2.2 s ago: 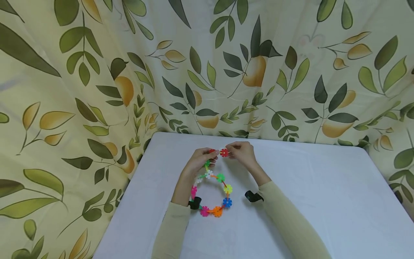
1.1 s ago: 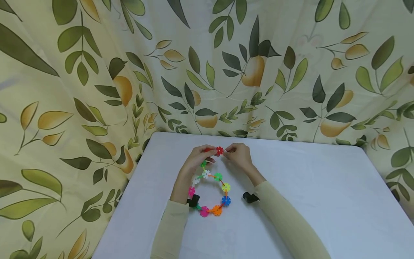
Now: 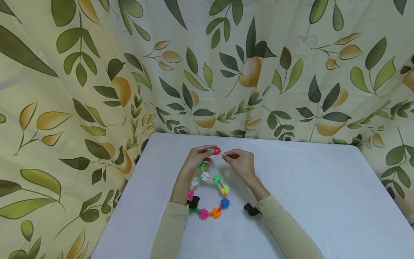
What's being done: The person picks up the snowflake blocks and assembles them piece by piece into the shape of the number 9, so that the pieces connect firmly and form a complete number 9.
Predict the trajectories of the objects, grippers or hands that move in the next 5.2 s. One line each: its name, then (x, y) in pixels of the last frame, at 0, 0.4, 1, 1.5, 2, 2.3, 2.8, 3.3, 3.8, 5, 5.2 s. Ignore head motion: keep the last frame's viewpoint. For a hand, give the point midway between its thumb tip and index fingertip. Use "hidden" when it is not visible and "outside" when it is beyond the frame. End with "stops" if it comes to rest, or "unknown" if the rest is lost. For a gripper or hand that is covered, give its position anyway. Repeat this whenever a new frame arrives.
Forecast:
colorful snowflake block number 9: (206, 176) (206, 177) (209, 179) (211, 179) (210, 179) (211, 179) (212, 179) (214, 179) (219, 177) (232, 168) (233, 167)
left hand: (223, 148) (224, 149) (226, 150) (228, 151) (222, 155) (220, 158) (221, 159) (224, 158) (223, 166) (216, 169) (216, 167)
right hand: (231, 155) (231, 155) (232, 156) (235, 156) (237, 158) (238, 159) (239, 157) (240, 159) (248, 158) (268, 164) (269, 167)

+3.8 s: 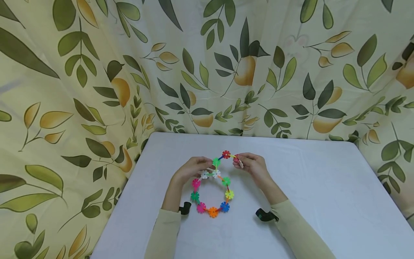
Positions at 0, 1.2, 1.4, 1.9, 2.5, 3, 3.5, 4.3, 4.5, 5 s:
colorful snowflake block number 9: (216, 174) (229, 166) (230, 164) (230, 164) (233, 159) (237, 155) (239, 156) (240, 159) (240, 158) (240, 162)
left hand: (220, 163) (214, 166) (213, 164) (211, 155) (212, 152) (215, 143) (218, 138) (227, 132) (227, 131) (234, 132)
right hand: (245, 156) (264, 161) (265, 164) (265, 171) (265, 175) (262, 172) (257, 177) (251, 178) (252, 176) (253, 175)

